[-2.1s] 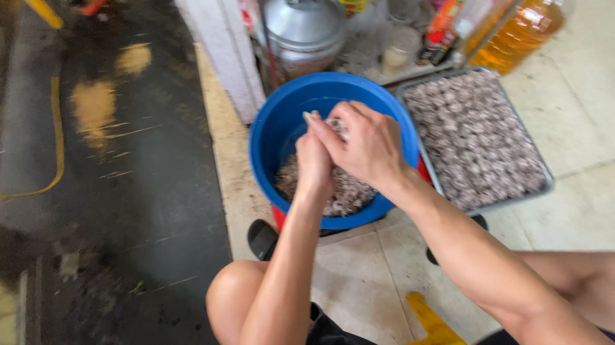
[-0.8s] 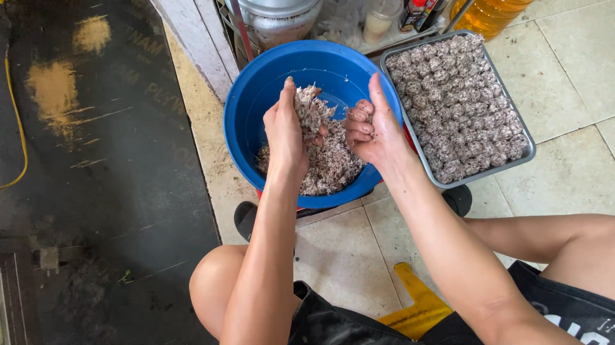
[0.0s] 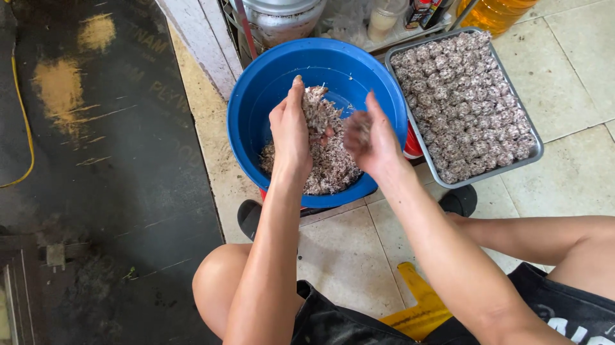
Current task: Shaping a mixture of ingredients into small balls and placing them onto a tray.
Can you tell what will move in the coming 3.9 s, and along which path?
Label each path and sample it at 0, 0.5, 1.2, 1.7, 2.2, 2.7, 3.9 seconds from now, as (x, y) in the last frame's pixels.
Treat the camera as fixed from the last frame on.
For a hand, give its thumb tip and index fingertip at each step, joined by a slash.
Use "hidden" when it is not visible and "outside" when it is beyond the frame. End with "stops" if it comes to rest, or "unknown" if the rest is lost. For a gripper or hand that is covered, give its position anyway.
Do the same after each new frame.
lump of minced mixture: (317, 108) (318, 108) (318, 110) (329, 106) (332, 114) (336, 121) (301, 107)
small ball of minced mixture: (358, 131) (370, 131) (455, 111) (443, 110) hidden hidden hidden
small ball of minced mixture: hidden hidden hidden hidden hidden (348, 101) (347, 125)
left hand: (296, 79)/(319, 94) (295, 75)/(320, 90) (301, 77)/(323, 93) (304, 82)/(333, 84) (299, 84)/(333, 104) (308, 84)/(334, 125) (282, 86)/(308, 78)
right hand: (373, 94)/(365, 121) (379, 98)/(369, 121) (463, 92)/(447, 104) (439, 120)/(447, 102) (317, 101)/(311, 94) (318, 86)/(336, 110) (357, 88)/(335, 108)

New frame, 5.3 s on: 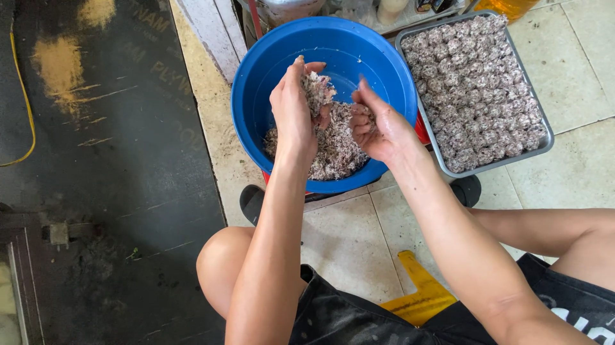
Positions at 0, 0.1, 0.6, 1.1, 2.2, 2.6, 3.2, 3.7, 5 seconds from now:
lump of minced mixture: (317, 93) (318, 92) (318, 93) (319, 92) (326, 91) (330, 91) (331, 91) (342, 103) (302, 74)
small ball of minced mixture: (368, 120) (369, 116) (375, 123) (367, 120) (429, 96) (496, 101) (463, 108) hidden hidden
left hand: (297, 57)/(323, 68) (298, 57)/(322, 68) (297, 58)/(322, 68) (300, 57)/(322, 66) (313, 53)/(332, 66) (319, 54)/(336, 67) (322, 55)/(337, 69) (326, 51)/(347, 71) (280, 51)/(304, 67)
right hand: (359, 86)/(354, 96) (372, 80)/(360, 102) (380, 88)/(373, 111) (373, 101)/(361, 105) (431, 82)/(423, 85) (528, 86)/(502, 93) (461, 105)/(460, 96) (407, 82)/(399, 76) (369, 69)/(369, 91)

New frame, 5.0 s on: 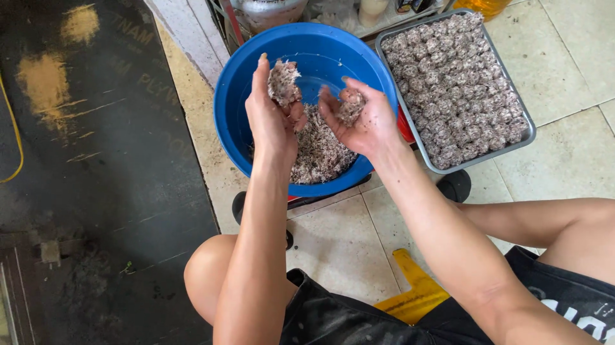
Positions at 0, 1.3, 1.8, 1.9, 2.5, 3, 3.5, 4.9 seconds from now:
lump of minced mixture: (283, 82) (277, 82) (297, 102) (303, 105) (312, 108) (302, 100) (303, 95) (318, 99)
small ball of minced mixture: (350, 107) (335, 119) (341, 112) (336, 113) (352, 109) (360, 119) (347, 116) hidden
left hand: (259, 61)/(284, 75) (253, 60)/(279, 77) (266, 59)/(313, 74) (270, 61)/(315, 79) (302, 67)/(306, 103) (283, 59)/(288, 108) (287, 56)/(296, 98) (306, 73)/(325, 77)
right hand: (349, 73)/(351, 95) (346, 89)/(331, 109) (339, 72)/(328, 92) (326, 82)/(311, 87) (339, 94)/(328, 83) (353, 83)/(347, 94) (351, 105)/(338, 110) (455, 116)/(457, 100)

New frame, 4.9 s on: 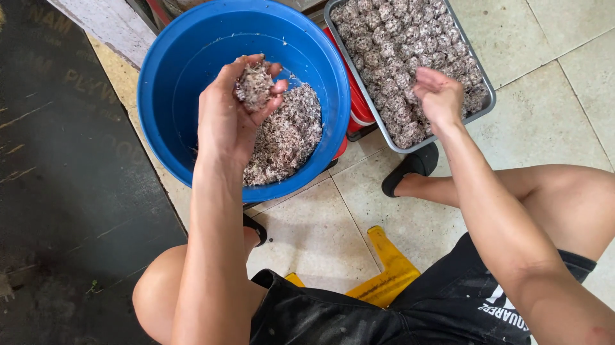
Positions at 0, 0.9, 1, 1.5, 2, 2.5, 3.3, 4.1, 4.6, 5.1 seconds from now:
lump of minced mixture: (254, 86) (310, 95) (307, 95) (307, 101) (288, 96) (418, 89) hidden hidden hidden hidden
large lump of minced mixture: hidden hidden hidden hidden hidden hidden hidden hidden (250, 135) (238, 129)
left hand: (233, 57)/(259, 60) (167, 48)/(218, 36) (165, 47)/(216, 37) (177, 50)/(224, 44) (176, 47)/(221, 43) (188, 45)/(227, 46) (156, 61)/(194, 51) (102, 66)/(149, 56) (110, 64)/(152, 48) (134, 45)/(177, 42)
right hand: (417, 87)/(417, 69) (315, 51)/(307, 73) (311, 52)/(311, 83) (304, 71)/(292, 84) (287, 58)/(279, 72) (437, 59)/(416, 73) (363, 83)/(361, 70) (242, 143)/(228, 132) (247, 163)/(250, 120) (236, 158)/(226, 128)

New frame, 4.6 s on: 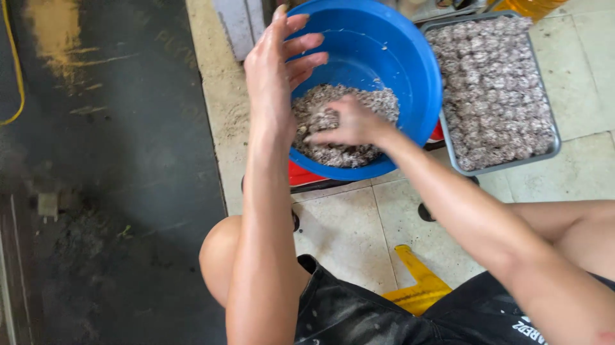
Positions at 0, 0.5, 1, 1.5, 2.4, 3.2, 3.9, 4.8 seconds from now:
large lump of minced mixture: (324, 121) (323, 112) (335, 73) (366, 71) (358, 83) (355, 63) (365, 69) (360, 87)
left hand: (276, 19)/(301, 16) (296, 9)/(316, 17) (310, 41)/(343, 51) (331, 26)/(374, 39) (345, 45)/(365, 42) (339, 32)/(355, 26) (352, 35)/(368, 37) (353, 48)/(368, 52)
right hand: (315, 146)/(326, 108) (316, 137)/(310, 108) (359, 56)/(356, 49) (389, 18)/(375, 48) (378, 24)/(377, 19) outside/(430, 4) (441, 2)/(404, 20) (396, 30)/(374, 54)

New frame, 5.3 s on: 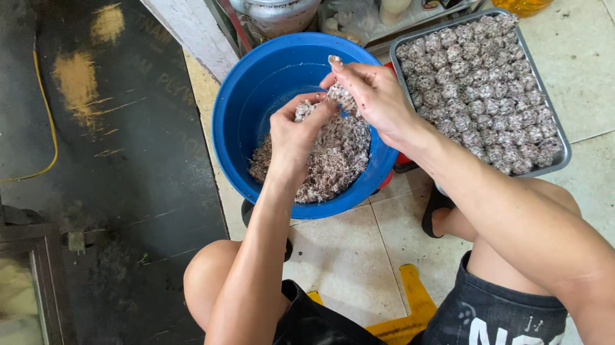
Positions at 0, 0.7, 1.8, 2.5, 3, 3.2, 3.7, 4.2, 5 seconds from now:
large lump of minced mixture: (313, 123) (296, 127) (304, 127) (306, 130) (297, 127) (293, 128) (299, 124) (307, 125) (295, 133)
small ball of minced mixture: (342, 97) (355, 98) (354, 75) (364, 110) (359, 108) (340, 114) (396, 110) (469, 87) hidden
left hand: (331, 106)/(331, 99) (297, 96)/(303, 96) (307, 102)/(312, 97) (298, 101)/(309, 99) (286, 101)/(297, 102) (281, 101)/(291, 102) (292, 97)/(301, 98) (302, 100)/(312, 100) (281, 103)/(290, 106)
right hand: (339, 60)/(328, 88) (349, 55)/(340, 85) (358, 62)/(346, 62) (350, 63)/(354, 94) (356, 66)/(353, 98) (349, 77)/(332, 99) (399, 70)/(393, 97) (468, 88)/(467, 71) (300, 101)/(297, 113)

